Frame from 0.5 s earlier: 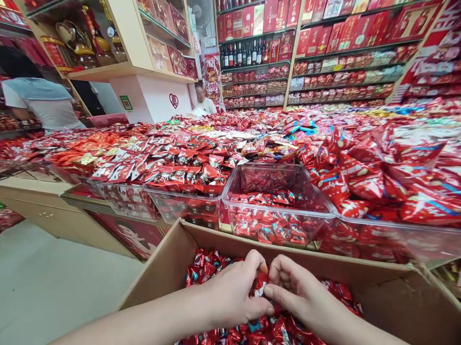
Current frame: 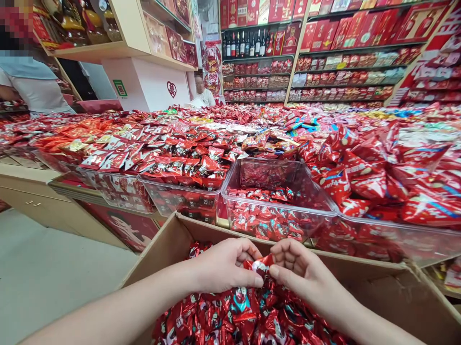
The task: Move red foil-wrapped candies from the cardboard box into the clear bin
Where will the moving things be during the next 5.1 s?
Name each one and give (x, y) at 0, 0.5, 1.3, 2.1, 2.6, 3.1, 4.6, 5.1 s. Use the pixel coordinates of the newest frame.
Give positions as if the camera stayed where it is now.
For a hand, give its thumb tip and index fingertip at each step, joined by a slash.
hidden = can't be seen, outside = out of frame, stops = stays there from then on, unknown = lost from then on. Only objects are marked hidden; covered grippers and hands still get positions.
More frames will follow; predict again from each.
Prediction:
red foil-wrapped candy: (260, 267) (280, 204) (248, 194) hidden hidden hidden hidden hidden
red foil-wrapped candy: hidden hidden hidden (248, 272) (267, 259) (265, 255) hidden hidden
left hand: (266, 287)/(262, 266) (258, 321)/(264, 294) (238, 328)/(248, 326) (257, 247)/(254, 237) (268, 261)/(259, 255) (264, 269)/(262, 242) (272, 178)/(267, 180) unknown
right hand: (270, 267)/(274, 261) (294, 213)/(294, 204) (246, 196)/(245, 197) (250, 289)/(255, 295) (264, 271)/(261, 267) (264, 261)/(264, 260) unknown

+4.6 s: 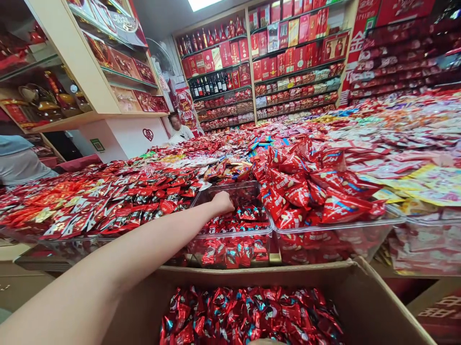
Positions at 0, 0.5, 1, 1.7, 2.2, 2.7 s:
red foil-wrapped candy: hidden hidden hidden hidden (235, 339) (217, 257)

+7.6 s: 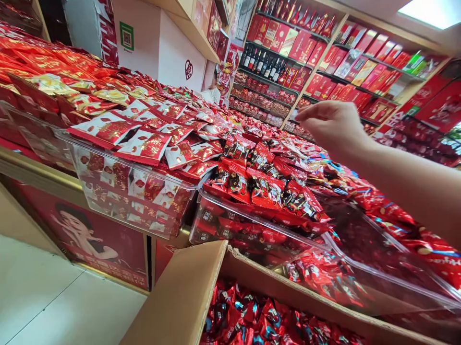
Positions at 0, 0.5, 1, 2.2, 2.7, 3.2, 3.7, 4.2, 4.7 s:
right hand: (304, 125)/(294, 124) outside/(444, 259) outside outside outside/(455, 239) (379, 270)/(402, 276) (410, 255)/(405, 258) outside outside

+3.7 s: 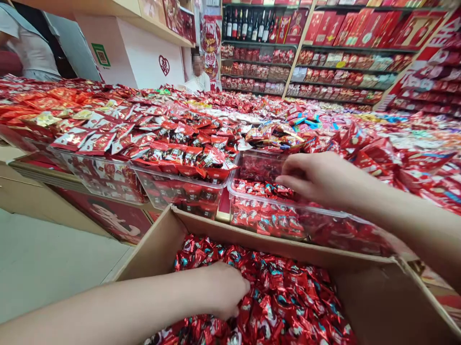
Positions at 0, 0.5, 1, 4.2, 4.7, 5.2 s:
left hand: (239, 322)/(241, 301) outside/(243, 322) (249, 311)/(247, 296) unknown
right hand: (283, 190)/(287, 193) (288, 319)/(278, 302) (283, 321)/(275, 304) (251, 193)/(251, 189) (252, 158)/(253, 162) (280, 294)/(283, 293)

